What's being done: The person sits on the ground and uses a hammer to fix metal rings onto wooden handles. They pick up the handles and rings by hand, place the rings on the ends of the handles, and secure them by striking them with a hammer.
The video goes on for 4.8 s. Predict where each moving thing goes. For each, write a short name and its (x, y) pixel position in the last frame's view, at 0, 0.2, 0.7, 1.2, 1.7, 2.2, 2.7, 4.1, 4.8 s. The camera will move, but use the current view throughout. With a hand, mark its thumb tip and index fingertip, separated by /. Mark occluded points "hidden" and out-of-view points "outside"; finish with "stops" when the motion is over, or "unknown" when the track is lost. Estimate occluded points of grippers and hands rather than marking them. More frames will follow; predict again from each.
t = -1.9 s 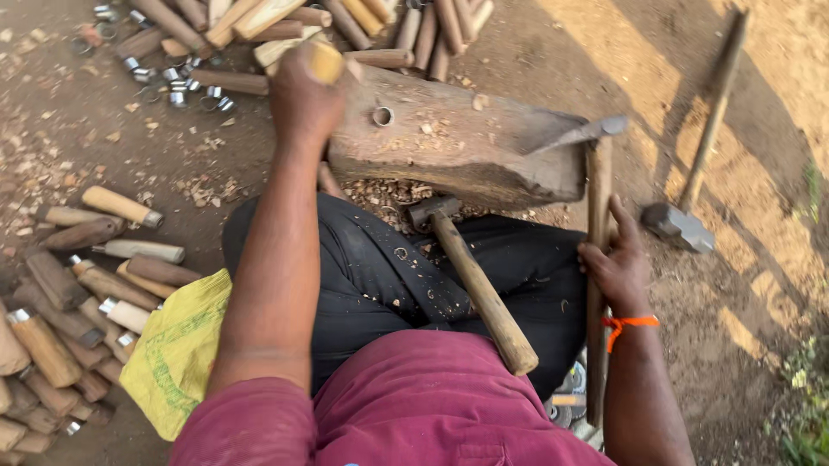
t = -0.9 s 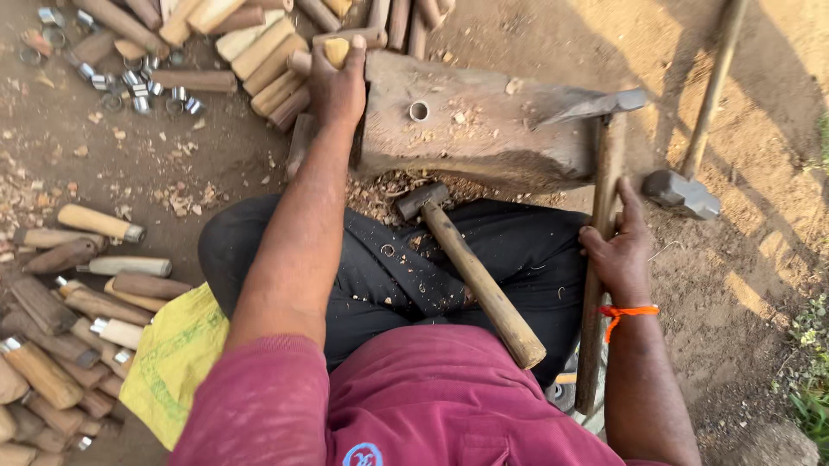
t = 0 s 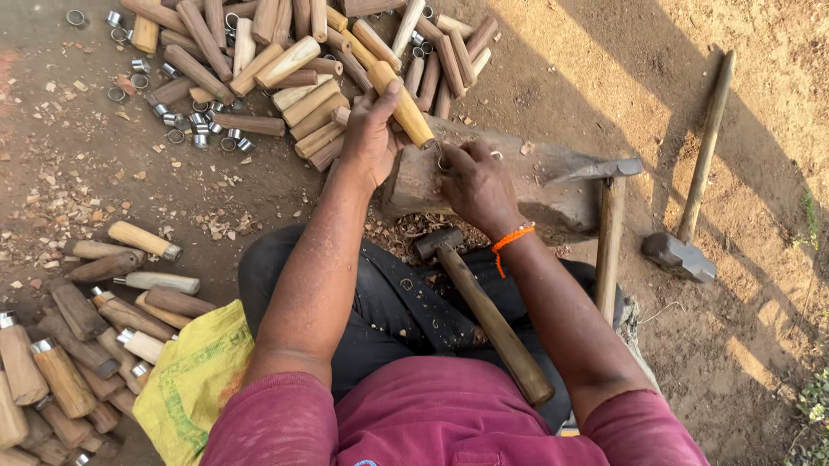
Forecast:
light yellow wooden handle: (400, 104) (396, 99) (393, 101) (403, 115) (406, 116) (410, 118) (407, 118) (394, 121) (401, 133)
shiny metal ring: (444, 163) (444, 163) (455, 160) (444, 155) (431, 156) (431, 158) (430, 157) (479, 153) (479, 153)
adze with long wooden handle: (610, 236) (610, 236) (610, 236) (610, 236) (610, 236) (610, 236) (610, 236) (610, 236) (563, 196)
left hand: (394, 85)/(403, 86) (378, 77)/(405, 83) (360, 72)/(401, 75) (391, 82)/(412, 79) (402, 80)/(417, 81) (408, 81)/(417, 83) (408, 82)/(414, 79) (388, 96)/(395, 79) (403, 95)/(385, 90)
right hand: (442, 180)/(445, 140) (444, 179)/(458, 135) (458, 174)/(456, 150) (457, 165)/(452, 141) (446, 162)/(437, 144) (444, 161)/(437, 145) (440, 164)/(437, 144) (553, 202)/(577, 174) (559, 255)/(593, 176)

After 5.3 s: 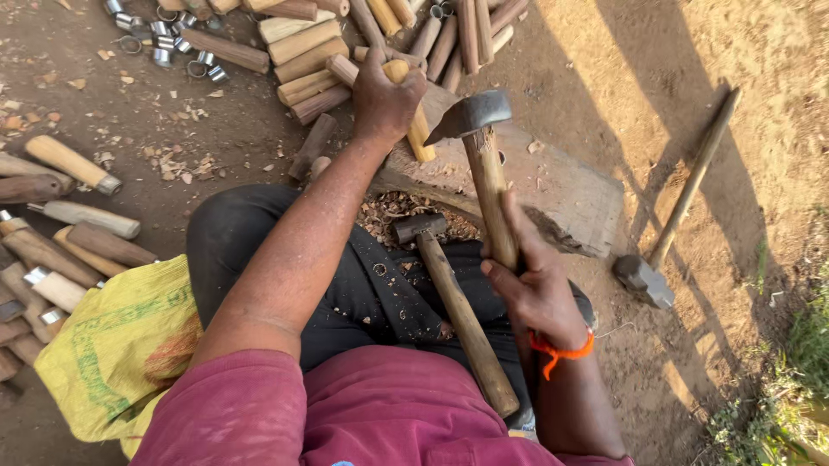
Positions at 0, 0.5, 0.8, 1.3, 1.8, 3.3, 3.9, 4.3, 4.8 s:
adze with long wooden handle: (492, 194) (484, 197) (486, 194) (489, 193) (489, 202) (562, 206) (612, 226) (495, 188) (492, 196)
left hand: (411, 73)/(402, 62) (421, 70)/(409, 60) (410, 12)/(402, 21) (428, 19)/(416, 33) (427, 22)/(414, 34) (429, 24)/(416, 36) (433, 41)/(418, 43) (437, 21)/(419, 36) (438, 33)/(422, 30)
right hand: (493, 271)/(517, 196) (478, 265)/(498, 200) (484, 260)/(505, 186) (480, 253)/(502, 181) (479, 252)/(506, 185) (521, 263)/(582, 190) (542, 280)/(623, 211) (486, 255)/(513, 185) (487, 251)/(517, 176)

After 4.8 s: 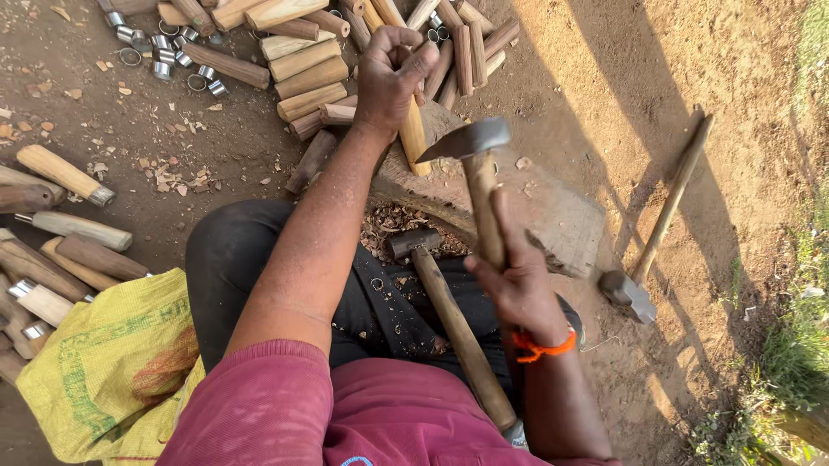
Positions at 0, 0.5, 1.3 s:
adze with long wooden handle: (486, 210) (478, 214) (507, 202)

